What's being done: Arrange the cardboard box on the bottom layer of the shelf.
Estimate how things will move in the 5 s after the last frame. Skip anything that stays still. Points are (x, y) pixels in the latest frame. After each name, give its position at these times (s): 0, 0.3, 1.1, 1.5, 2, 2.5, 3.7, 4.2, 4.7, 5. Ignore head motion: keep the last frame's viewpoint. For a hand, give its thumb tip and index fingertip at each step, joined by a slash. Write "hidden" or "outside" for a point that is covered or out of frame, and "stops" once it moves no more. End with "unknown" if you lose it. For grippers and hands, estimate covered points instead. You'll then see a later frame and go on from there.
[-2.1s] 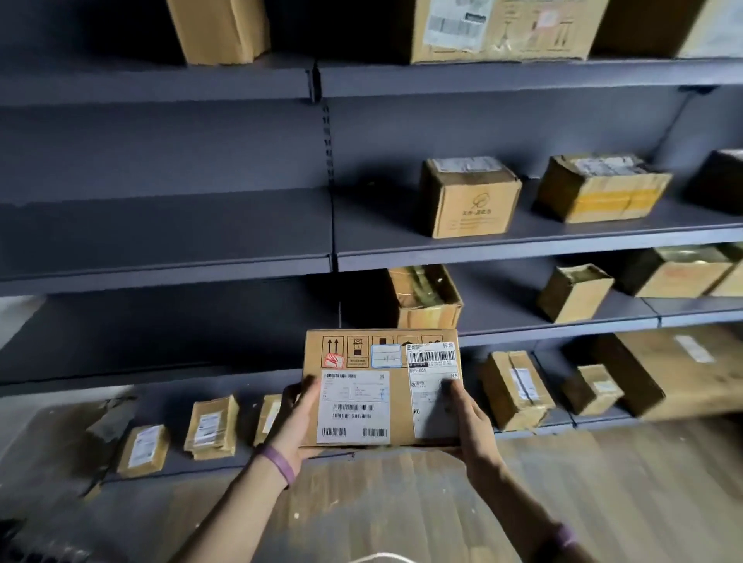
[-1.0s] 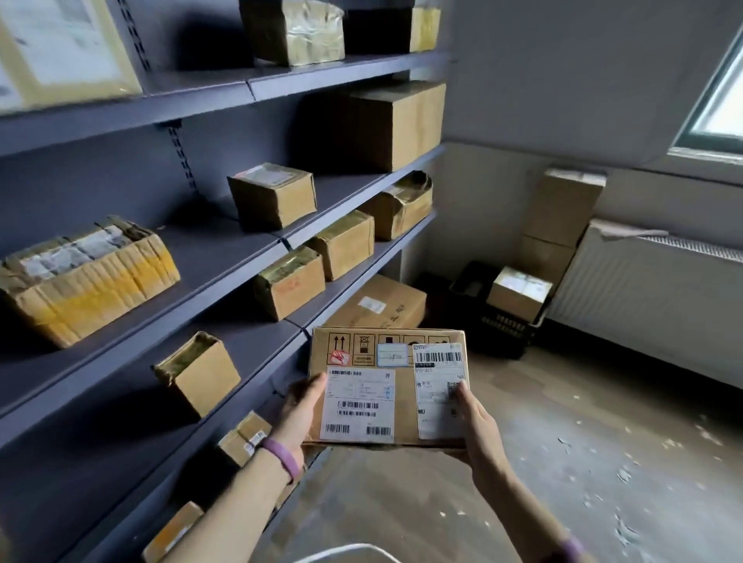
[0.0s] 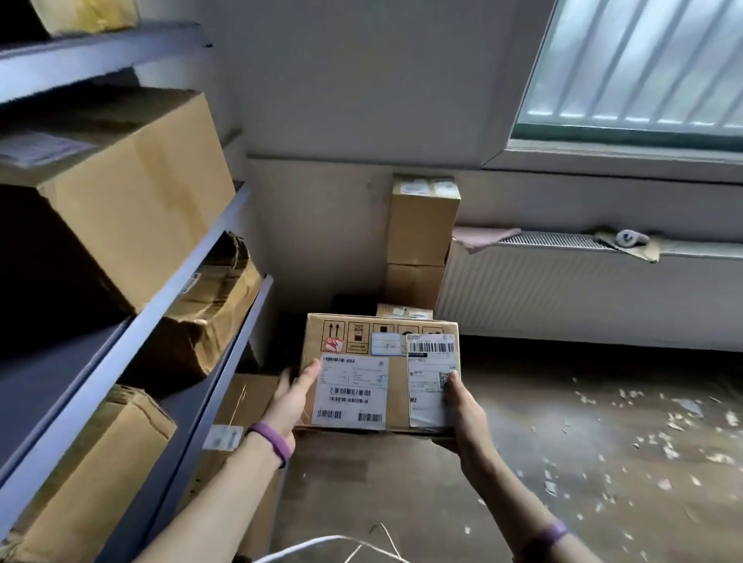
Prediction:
tall cardboard box with two white labels: (380, 374) (401, 302) (416, 256) (415, 259) (418, 262) (418, 254) hidden hidden hidden hidden
left hand: (317, 359)/(310, 360) (355, 288)/(353, 295) (390, 245)/(388, 256) (390, 252)/(387, 261) (395, 249)/(389, 256) (388, 240)/(378, 247) outside unknown
right hand: (448, 372)/(431, 374) (451, 302)/(439, 309) (446, 255)/(437, 260) (443, 255)/(434, 260) (435, 256)/(439, 252) (419, 247)/(422, 240) outside unknown

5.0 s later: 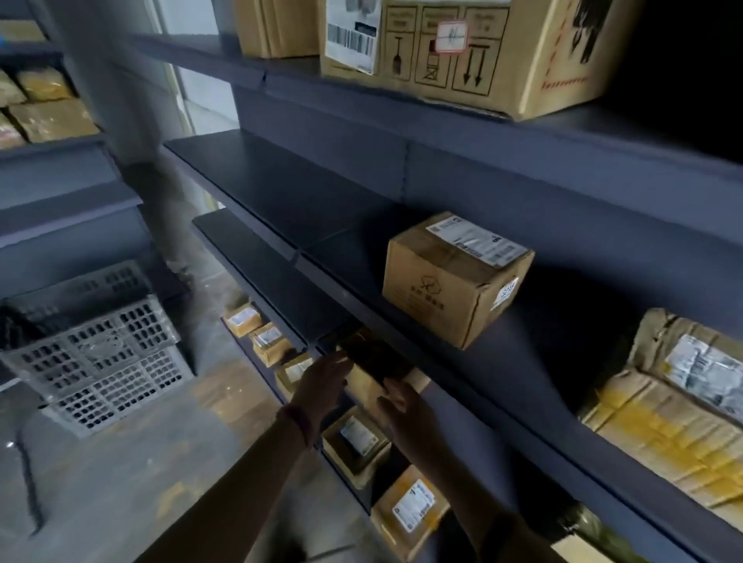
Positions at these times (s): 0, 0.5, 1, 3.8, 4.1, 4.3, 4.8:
long cardboard box with yellowish tape and blue sticker: (377, 369) (376, 376) (379, 385) (368, 463) (372, 477) (378, 479) (389, 481)
right hand: (380, 397)/(383, 379) (387, 386)/(411, 382) (385, 389)/(393, 390) (383, 510)/(385, 503) (394, 537)/(404, 542) (396, 533)/(396, 522) (395, 530)/(416, 512)

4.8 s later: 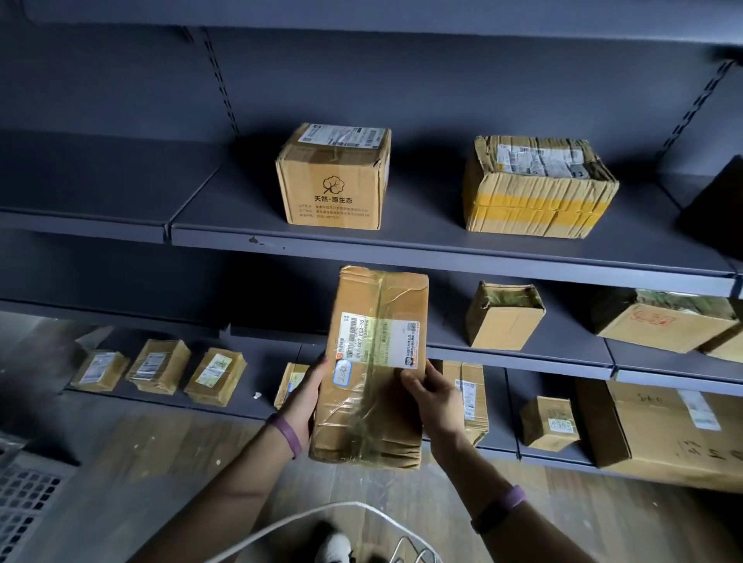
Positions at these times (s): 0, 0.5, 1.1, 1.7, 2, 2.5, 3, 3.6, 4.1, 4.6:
long cardboard box with yellowish tape and blue sticker: (370, 367) (460, 422) outside outside outside outside hidden hidden hidden hidden
left hand: (337, 356)/(351, 367) (412, 404)/(415, 412) (734, 500)/(732, 519) outside outside outside outside unknown
right hand: (404, 373)/(408, 357) (485, 445)/(499, 420) outside outside outside outside unknown

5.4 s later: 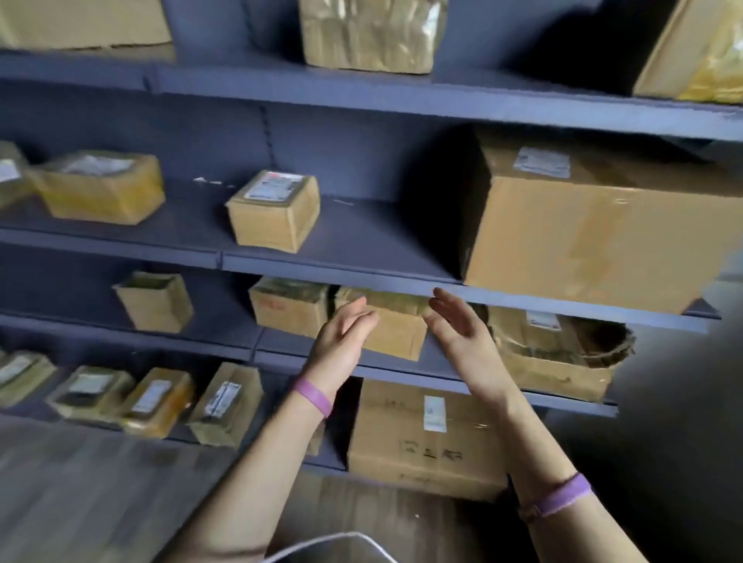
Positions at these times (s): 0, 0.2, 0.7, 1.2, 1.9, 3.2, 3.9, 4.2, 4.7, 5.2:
small narrow cardboard box with grey label: (154, 301) (154, 301) (154, 301) (154, 301) (134, 308) (80, 321) (98, 310) (122, 305) (149, 304) (156, 302)
left hand: (375, 315)/(375, 300) (221, 331)/(220, 314) (16, 341)/(31, 331) (73, 304)/(79, 301) (108, 296)/(117, 289) (50, 271)/(57, 286) (71, 310)/(66, 310) (99, 312)/(96, 304) (126, 308)/(130, 299) (201, 300)/(212, 290)
right hand: (425, 312)/(431, 290) (281, 322)/(293, 300) (111, 324)/(125, 314) (148, 305)/(169, 297) (135, 315)/(147, 295) (87, 325)/(104, 311) (98, 338)/(113, 312) (118, 313)/(136, 307) (148, 314)/(165, 299) (268, 316)/(281, 302)

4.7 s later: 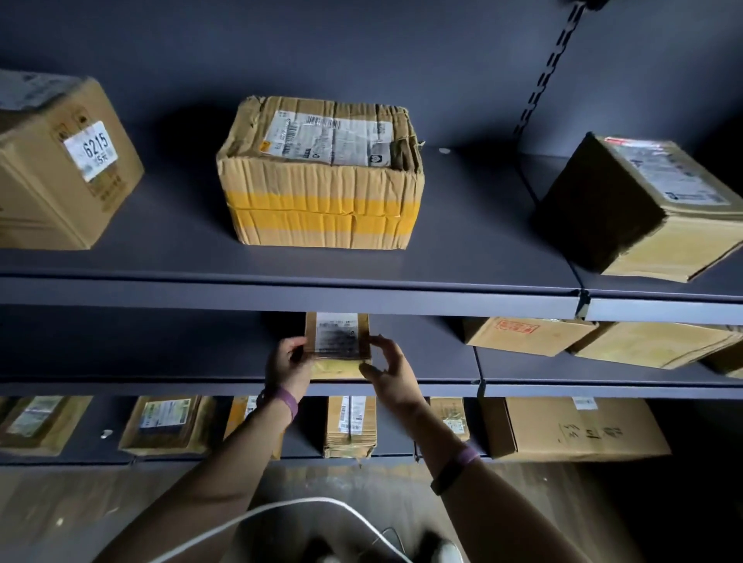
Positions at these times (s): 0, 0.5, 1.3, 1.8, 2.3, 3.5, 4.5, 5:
taped cardboard box with red stamp: (528, 334) (528, 334) (547, 350) (547, 395) (605, 385) (587, 410) (582, 357) (551, 344)
left hand: (312, 358)/(305, 340) (451, 342)/(454, 323) (512, 355)/(491, 339) (453, 379)/(449, 373) (567, 382)/(560, 373) (498, 366)/(507, 387) (513, 342)/(514, 353) (495, 348)/(484, 340)
right hand: (362, 367)/(368, 338) (555, 355)/(554, 329) (603, 362)/(593, 335) (624, 418)/(625, 374) (642, 386)/(620, 373) (634, 396)/(619, 411) (612, 360)/(598, 356) (583, 360)/(576, 341)

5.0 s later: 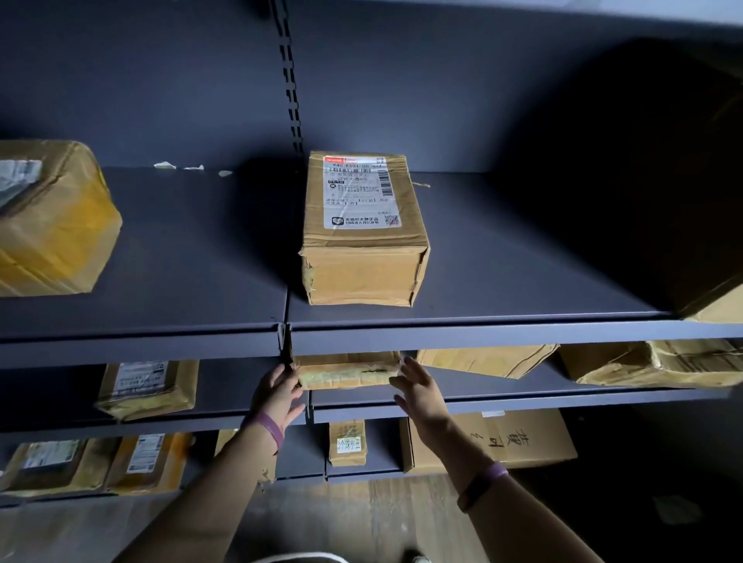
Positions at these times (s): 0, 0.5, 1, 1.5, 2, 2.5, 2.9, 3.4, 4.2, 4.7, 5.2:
creased cardboard box with red-and-white label: (485, 360) (485, 360) (502, 363) (520, 417) (577, 454) (553, 439) (572, 489) (568, 475) (545, 383) (515, 365) (519, 363)
left hand: (298, 375)/(294, 367) (449, 370)/(443, 361) (460, 361)/(435, 354) (422, 408)/(422, 391) (516, 477)/(543, 476) (459, 440)/(458, 404) (447, 418)/(457, 419) (442, 422)/(447, 425) (476, 379)/(457, 369) (452, 375)/(442, 371) (597, 399)/(586, 399)
right hand: (396, 381)/(402, 359) (524, 386)/(529, 371) (554, 384)/(537, 357) (579, 447)/(585, 408) (604, 432)/(586, 407) (600, 421)/(591, 417) (631, 421)/(593, 434) (638, 420)/(605, 429) (576, 384)/(568, 359) (545, 373)/(538, 351) (650, 406)/(644, 395)

